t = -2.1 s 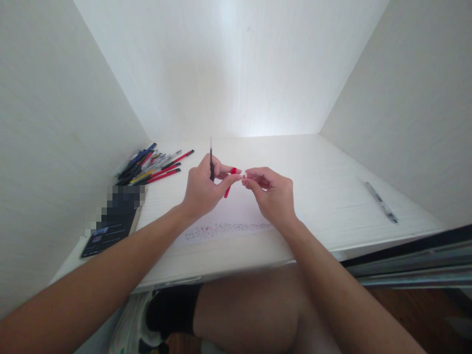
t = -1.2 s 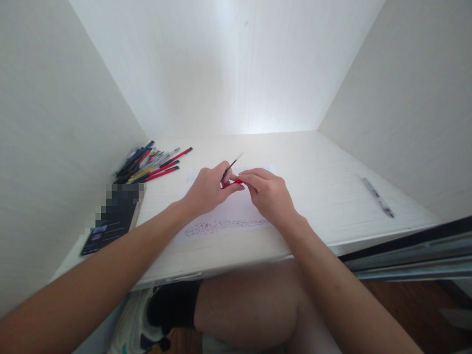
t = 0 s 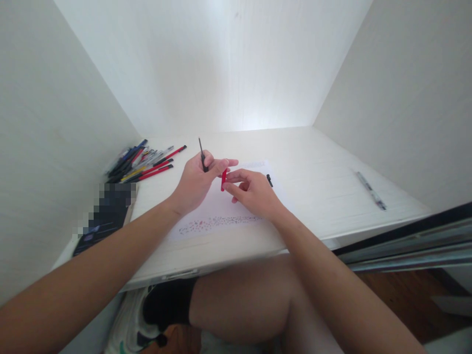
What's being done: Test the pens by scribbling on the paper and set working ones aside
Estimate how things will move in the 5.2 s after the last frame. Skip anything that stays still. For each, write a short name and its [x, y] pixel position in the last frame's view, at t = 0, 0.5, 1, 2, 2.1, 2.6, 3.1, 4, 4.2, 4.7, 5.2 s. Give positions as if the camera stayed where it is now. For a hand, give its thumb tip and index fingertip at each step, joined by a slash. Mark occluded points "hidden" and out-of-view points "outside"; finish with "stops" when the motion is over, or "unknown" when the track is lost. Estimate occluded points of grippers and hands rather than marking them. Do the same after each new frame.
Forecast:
red pen barrel: [224, 180] [245, 165] [256, 168] [241, 182] [239, 183] [239, 184] [242, 178] [230, 193] [228, 193] [223, 195] [220, 193]
black pen grip with refill: [204, 162] [211, 167] [214, 175] [216, 178] [215, 178] [220, 184] [219, 166] [222, 165] [219, 167] [216, 165] [213, 161]
left hand: [230, 160]/[207, 167] [228, 160]/[218, 175] [227, 169]/[214, 183] [230, 171]/[224, 185] [229, 169]/[224, 184] [225, 163]/[227, 181] [217, 156]/[212, 161] [220, 154]/[220, 160] [218, 152]/[215, 160] [216, 150]/[220, 158] [213, 146]/[218, 154]
right hand: [225, 184]/[224, 182] [239, 171]/[237, 176] [255, 170]/[248, 169] [241, 183]/[234, 182] [241, 183]/[234, 182] [239, 184]/[233, 184] [240, 180]/[236, 180] [224, 188]/[224, 195] [220, 188]/[223, 196] [215, 187]/[216, 193] [215, 183]/[210, 189]

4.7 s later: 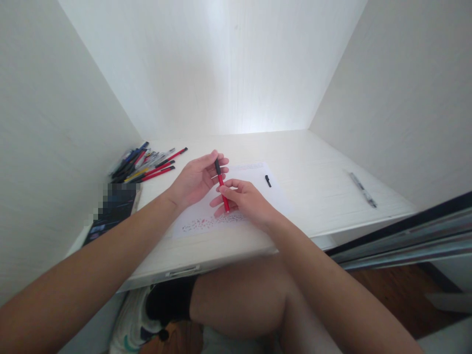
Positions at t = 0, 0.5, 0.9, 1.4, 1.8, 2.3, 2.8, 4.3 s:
right hand: [217, 187]/[217, 193] [217, 182]/[213, 189] [220, 182]/[216, 183] [221, 178]/[215, 184] [219, 180]/[218, 187] stops

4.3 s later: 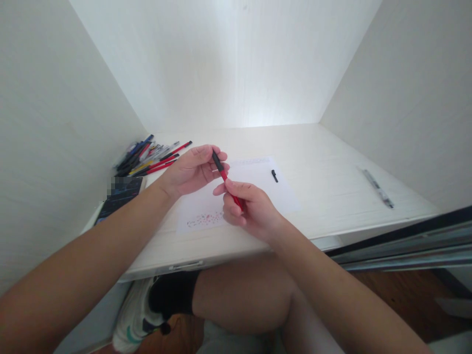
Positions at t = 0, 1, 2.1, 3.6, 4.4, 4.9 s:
red pen barrel: [233, 192] [231, 190] [231, 171] [231, 166] [229, 163] [231, 166]
black pen grip with refill: [218, 161] [220, 161] [221, 147] [210, 146] [207, 144] [218, 146]
black pen end cap: [274, 176] [274, 176] [270, 175] [244, 179] [242, 176] [239, 180]
left hand: [215, 140]/[219, 151] [220, 141]/[220, 154] [235, 156]/[230, 163] [231, 151]/[221, 154] [229, 147]/[222, 153] [236, 159]/[238, 168]
right hand: [223, 178]/[217, 196] [223, 175]/[224, 194] [276, 176]/[266, 174] [242, 179]/[245, 178] [241, 182]/[245, 174] [237, 182]/[234, 165]

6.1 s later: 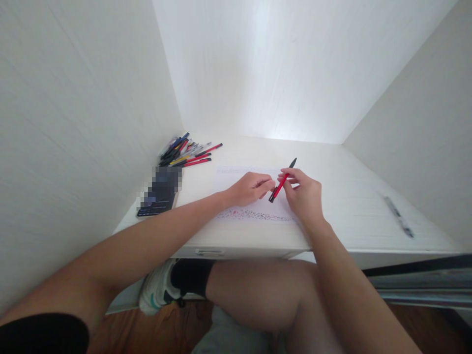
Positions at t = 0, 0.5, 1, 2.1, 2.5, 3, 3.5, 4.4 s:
red pen barrel: [282, 182] [309, 189] [312, 179] [290, 168] stops
black pen grip with refill: [292, 164] [286, 186] [284, 180] [272, 175] stops
black pen end cap: [272, 198] [332, 192] [333, 178] [304, 163] stops
left hand: [275, 184]/[269, 196] [268, 197]/[263, 177] [270, 201]/[263, 179] [267, 200]/[260, 175] stops
right hand: [283, 179]/[280, 172] [297, 179]/[287, 183] [295, 177]/[286, 178] [272, 173]/[273, 178] stops

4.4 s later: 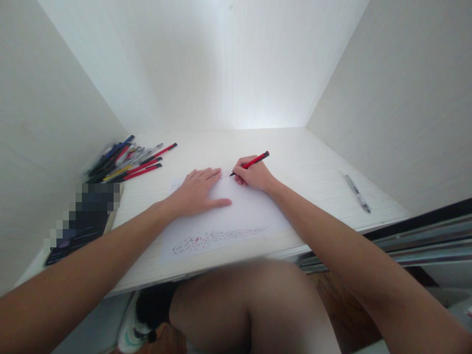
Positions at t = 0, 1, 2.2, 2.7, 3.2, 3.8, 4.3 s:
red pen barrel: [252, 162] [263, 154] [302, 208] [301, 209] [347, 201] [358, 184] [327, 181]
black pen grip with refill: [235, 172] [243, 161] [275, 223] [275, 224] [344, 225] hidden hidden
black pen end cap: [265, 154] [281, 148] [328, 204] [328, 206] [403, 208] [366, 179] [327, 178]
left hand: [231, 201]/[222, 173] [230, 201]/[222, 173] [229, 197]/[223, 173] [229, 198]/[222, 173] [228, 193]/[222, 173] [146, 293]/[161, 258] outside
right hand: [236, 171]/[237, 177] [241, 158]/[243, 163] [273, 219]/[274, 229] [273, 219]/[274, 230] [376, 193]/[335, 192] [394, 204]/[380, 209] [353, 196]/[355, 198]

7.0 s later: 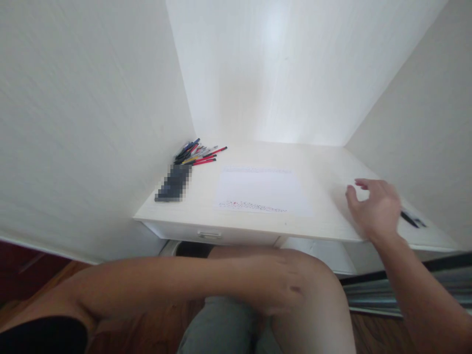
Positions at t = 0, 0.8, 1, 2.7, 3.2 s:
red pen with black ends: [204, 162] [204, 162] [204, 164] [280, 172] [269, 181]
right hand: [349, 188]/[350, 183] [213, 162]/[209, 163] [214, 161]/[210, 164] [275, 171]/[276, 180] [261, 176]/[263, 186]

